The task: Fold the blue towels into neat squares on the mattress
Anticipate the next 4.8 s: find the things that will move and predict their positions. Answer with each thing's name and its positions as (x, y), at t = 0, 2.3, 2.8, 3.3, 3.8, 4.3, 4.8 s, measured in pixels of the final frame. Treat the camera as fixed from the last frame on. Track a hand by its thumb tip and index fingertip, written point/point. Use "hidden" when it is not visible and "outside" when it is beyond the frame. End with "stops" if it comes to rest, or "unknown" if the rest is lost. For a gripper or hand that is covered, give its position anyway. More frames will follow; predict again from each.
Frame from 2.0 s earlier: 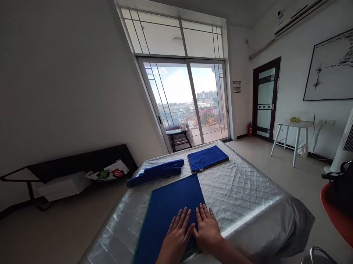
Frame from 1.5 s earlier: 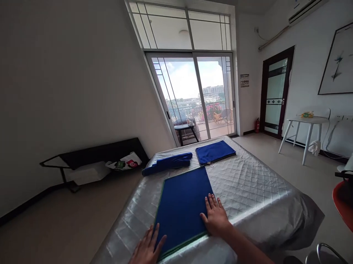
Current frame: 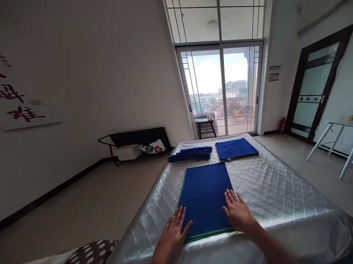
blue towel with green trim: (206, 197) (230, 197) (236, 184) (249, 169) (234, 122) (235, 145) (234, 149)
right hand: (222, 204)/(223, 191) (263, 153)/(260, 154) (292, 150)/(291, 153) (283, 137)/(286, 138) (260, 110)/(261, 110) (257, 145)/(259, 146) (259, 153)/(257, 153)

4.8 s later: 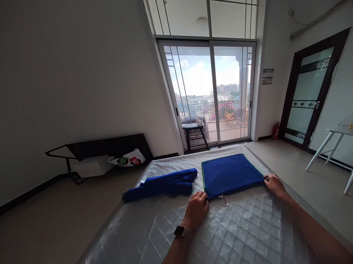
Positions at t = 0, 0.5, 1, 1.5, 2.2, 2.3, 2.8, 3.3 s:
blue towel with green trim: (159, 191) (159, 191) (159, 191) outside outside outside outside outside
left hand: (205, 200)/(209, 200) (162, 263)/(175, 260) outside outside/(141, 263) outside outside unknown
right hand: (266, 180)/(263, 180) (221, 189)/(216, 187) (176, 206)/(175, 197) outside outside outside unknown

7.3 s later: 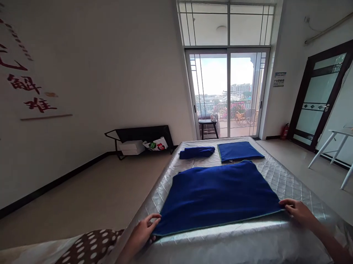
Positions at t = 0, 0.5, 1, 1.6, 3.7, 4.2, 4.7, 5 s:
left hand: (164, 214)/(163, 218) (157, 224)/(159, 222) (185, 173)/(186, 172) (185, 176)/(184, 171) (186, 175)/(186, 171) (231, 173)/(230, 168) (204, 173)/(201, 168) (184, 176)/(182, 171)
right hand: (283, 204)/(278, 205) (288, 204)/(285, 204) (247, 165)/(245, 162) (247, 166)/(247, 162) stops

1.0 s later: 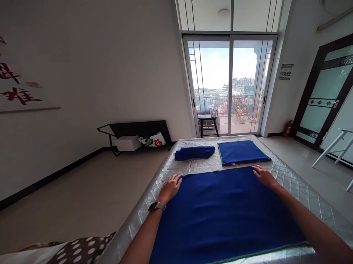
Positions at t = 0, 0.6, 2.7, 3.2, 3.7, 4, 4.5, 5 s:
left hand: (181, 179)/(182, 176) (181, 181)/(180, 174) (182, 180)/(182, 175) (233, 178)/(232, 171) (202, 178)/(199, 171) (180, 181)/(178, 174) (206, 170)/(203, 164) (220, 179)/(217, 172)

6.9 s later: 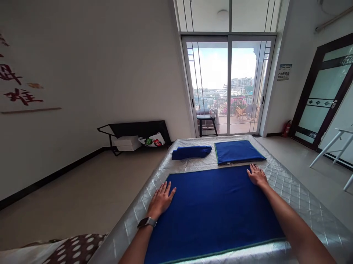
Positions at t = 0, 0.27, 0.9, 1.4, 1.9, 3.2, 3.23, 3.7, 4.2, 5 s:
left hand: (173, 190)/(170, 183) (173, 191)/(170, 183) (226, 192)/(226, 183) (188, 195)/(182, 186) (168, 201)/(165, 191) (166, 223)/(166, 205) (164, 224)/(165, 206) (161, 224)/(160, 211) (240, 197)/(236, 185) (168, 190)/(163, 183)
right hand: (247, 169)/(250, 163) (249, 172)/(250, 166) (252, 180)/(253, 172) (252, 180)/(254, 172) (256, 192)/(257, 182) (259, 201)/(260, 189) (259, 201)/(261, 189) (264, 210)/(269, 197) (267, 210)/(266, 197) (257, 187)/(255, 179)

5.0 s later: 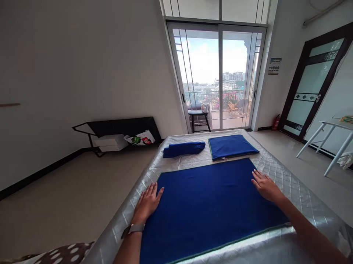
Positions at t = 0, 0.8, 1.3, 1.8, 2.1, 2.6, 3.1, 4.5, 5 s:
blue towel with green trim: (208, 203) (208, 203) (208, 203) (208, 203) (208, 203) (208, 203) (208, 203) (215, 195) (221, 191)
left hand: (161, 189)/(156, 183) (158, 192)/(155, 185) (201, 174)/(199, 167) (166, 181)/(166, 175) (167, 180)/(164, 174) (170, 177)/(165, 172) (166, 174)/(163, 169) unknown
right hand: (252, 180)/(250, 172) (241, 164)/(243, 158) (241, 164)/(243, 158) (241, 165)/(243, 159) (242, 165)/(244, 158) (243, 165)/(244, 159) (236, 163)/(233, 158) (155, 177)/(157, 175) (208, 138)/(211, 143)

